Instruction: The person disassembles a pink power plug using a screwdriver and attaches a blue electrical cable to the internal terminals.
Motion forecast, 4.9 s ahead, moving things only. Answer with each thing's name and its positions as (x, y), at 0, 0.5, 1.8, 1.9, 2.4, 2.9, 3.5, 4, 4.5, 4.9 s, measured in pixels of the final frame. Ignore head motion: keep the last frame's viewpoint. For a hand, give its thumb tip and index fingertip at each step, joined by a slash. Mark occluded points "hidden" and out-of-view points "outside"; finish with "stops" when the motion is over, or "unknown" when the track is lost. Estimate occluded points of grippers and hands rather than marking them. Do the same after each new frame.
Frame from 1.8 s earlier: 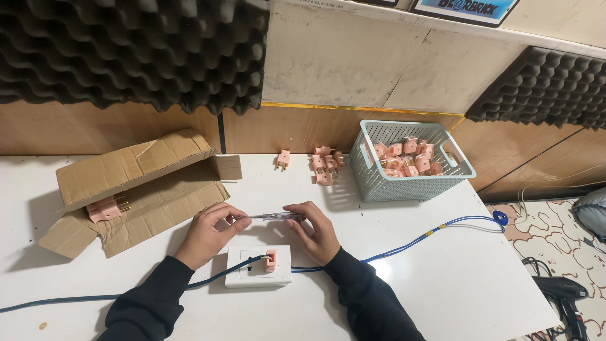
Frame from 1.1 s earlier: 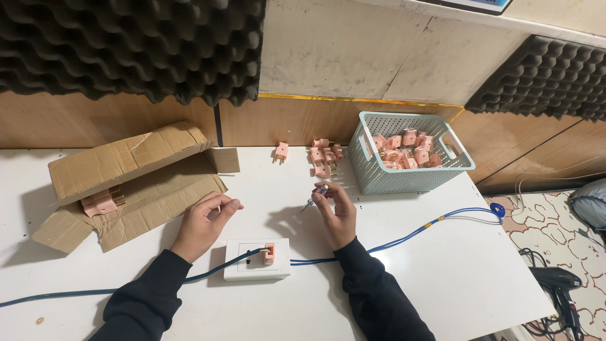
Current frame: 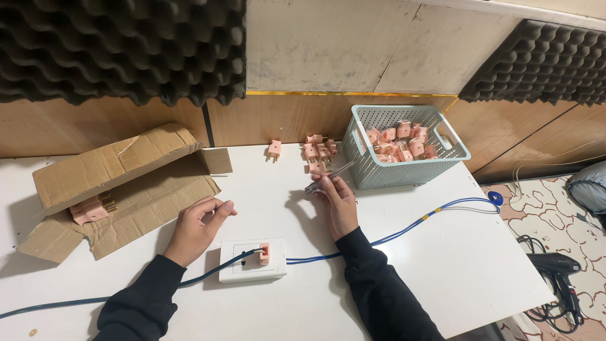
clear-handled tester screwdriver: (327, 178) (326, 178) (319, 177) (318, 178) (296, 186) (281, 223) (283, 210) (279, 204) stops
right hand: (325, 177)/(320, 176) (326, 178)/(321, 175) (317, 194)/(318, 166) (318, 189)/(313, 171) (294, 200)/(301, 181) (291, 205)/(288, 194) (301, 216)/(293, 198) (292, 215)/(290, 201) stops

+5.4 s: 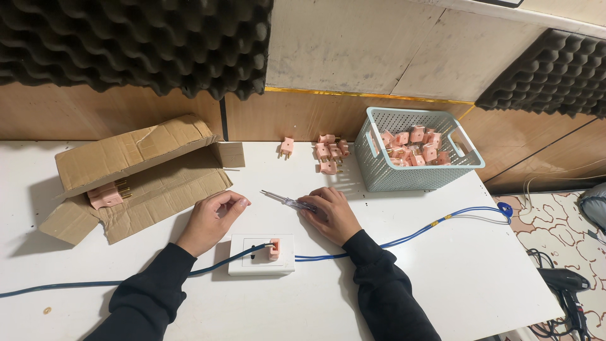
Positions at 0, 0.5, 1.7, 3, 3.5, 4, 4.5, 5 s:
pink plug with dark blue cable: (274, 249) (274, 249) (274, 249) (274, 249) (274, 249) (274, 249) (279, 245) (279, 237)
left hand: (246, 201)/(247, 207) (246, 202)/(247, 207) (246, 202)/(247, 208) (247, 202)/(248, 208) (247, 202)/(248, 208) (256, 228)/(260, 213) (259, 274)/(261, 235) (260, 271)/(261, 235)
right hand: (301, 211)/(301, 200) (301, 211)/(301, 200) (302, 211)/(301, 200) (301, 210)/(300, 200) (301, 211)/(300, 200) (298, 216)/(295, 198) (271, 255)/(273, 240) (271, 240)/(276, 244)

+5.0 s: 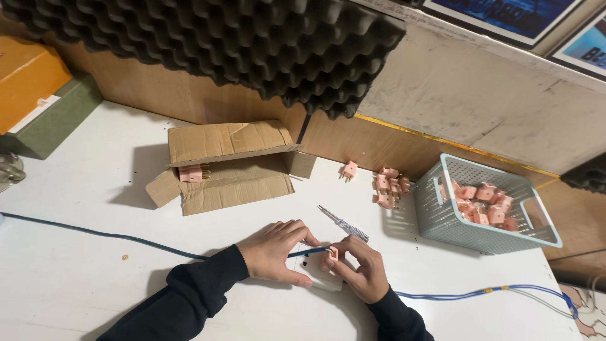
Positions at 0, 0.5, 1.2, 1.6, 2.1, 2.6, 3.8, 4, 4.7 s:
clear-handled tester screwdriver: (344, 224) (344, 224) (344, 224) (344, 224) (344, 224) (344, 224) (347, 246) (343, 248) (338, 247)
white socket box: (313, 267) (317, 267) (374, 233) (396, 231) stops
pink plug with dark blue cable: (331, 256) (337, 254) (307, 211) (307, 215) (314, 231) (313, 242) (315, 260) stops
left hand: (309, 284)/(314, 249) (320, 280)/(320, 246) (279, 209)/(284, 211) (282, 213)/(285, 216) (296, 220)/(294, 224) (319, 256)/(320, 231) (322, 268)/(313, 253) stops
right hand: (328, 257)/(329, 262) (336, 256)/(341, 242) (364, 255)/(396, 226) (385, 241)/(417, 225) (317, 246)/(331, 225) (328, 236)/(325, 243) (347, 247)/(352, 236) (341, 250)/(348, 240) (337, 252)/(348, 238)

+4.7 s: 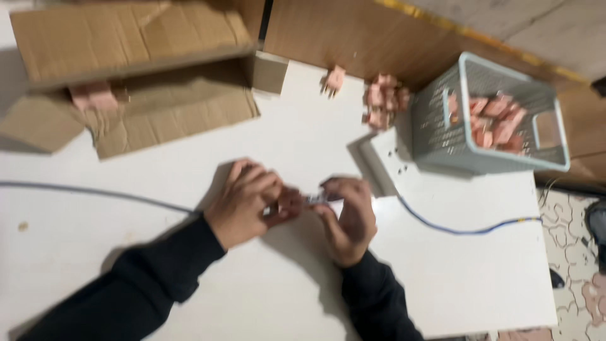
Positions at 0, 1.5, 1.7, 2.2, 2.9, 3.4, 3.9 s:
clear-handled tester screwdriver: (317, 199) (318, 199) (324, 194) (323, 194) (324, 198) (327, 200) (367, 173)
pink plug with dark blue cable: (289, 203) (291, 201) (292, 202) (293, 201) (292, 202) (290, 200) (295, 191)
left hand: (299, 212)/(287, 199) (299, 214)/(291, 199) (298, 215)/(293, 196) (297, 214)/(293, 192) (297, 215)/(293, 197) (295, 213)/(294, 193) (282, 191)/(299, 187)
right hand: (316, 202)/(331, 185) (324, 198)/(320, 179) (328, 198)/(323, 177) (326, 200)/(324, 179) (318, 205)/(322, 180) (317, 208)/(326, 183) (374, 174)/(401, 154)

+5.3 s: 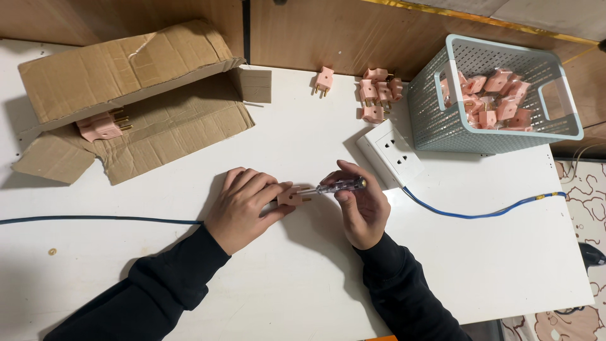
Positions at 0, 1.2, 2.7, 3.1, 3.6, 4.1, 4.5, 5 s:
clear-handled tester screwdriver: (330, 188) (307, 195) (349, 157) (322, 157) (314, 218) (305, 193) (308, 192) (304, 173)
pink plug with dark blue cable: (291, 197) (288, 197) (291, 190) (270, 165) (255, 159) stops
small dark screw: hidden hidden (287, 201) (305, 219) (285, 228) (283, 195) (276, 184) (276, 184)
left hand: (290, 208)/(285, 191) (292, 209)/(289, 193) (279, 195)/(285, 194) (268, 177)/(265, 150) (257, 169)/(253, 148) (258, 171)/(256, 149) stops
right hand: (338, 191)/(339, 165) (309, 204)/(305, 184) (366, 166)/(376, 140) (335, 167)/(336, 153) (329, 214)/(324, 204) (320, 196)/(318, 185) (327, 189)/(322, 181) (322, 176)/(318, 165)

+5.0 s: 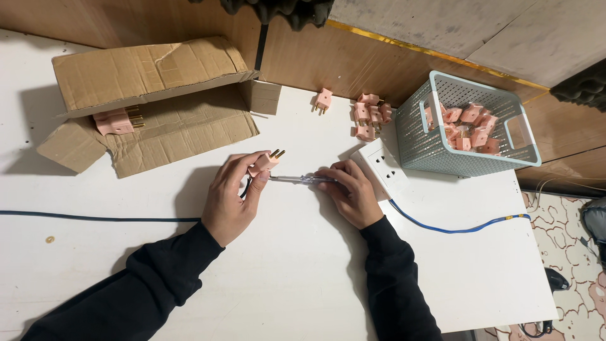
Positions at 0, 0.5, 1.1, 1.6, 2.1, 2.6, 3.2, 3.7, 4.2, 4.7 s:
clear-handled tester screwdriver: (303, 179) (347, 173) (304, 195) (323, 194) (347, 181) (358, 178) (353, 183) (333, 194) (324, 199) (319, 201)
pink plug with dark blue cable: (265, 163) (291, 200) (289, 205) (288, 210) stops
pink plug cover: hidden hidden hidden (304, 195) (309, 167) stops
tiny metal nut: (285, 188) (285, 175) stops
left hand: (265, 174)/(265, 153) (292, 210)/(293, 183) (282, 213)/(292, 185) (290, 215)/(292, 191) (292, 218)/(288, 199) (294, 221)/(281, 201) (297, 224)/(280, 196) (295, 227)/(292, 197) (296, 221)/(284, 208) (297, 221)/(290, 204)
right hand: (319, 182)/(316, 172) (357, 167)/(353, 162) (279, 214)/(307, 206) (305, 196)/(308, 200) (334, 171)/(337, 188) (356, 170)/(349, 160) (353, 175)/(347, 168) (340, 187)/(330, 182) (328, 199)/(317, 194) (322, 207)/(320, 184)

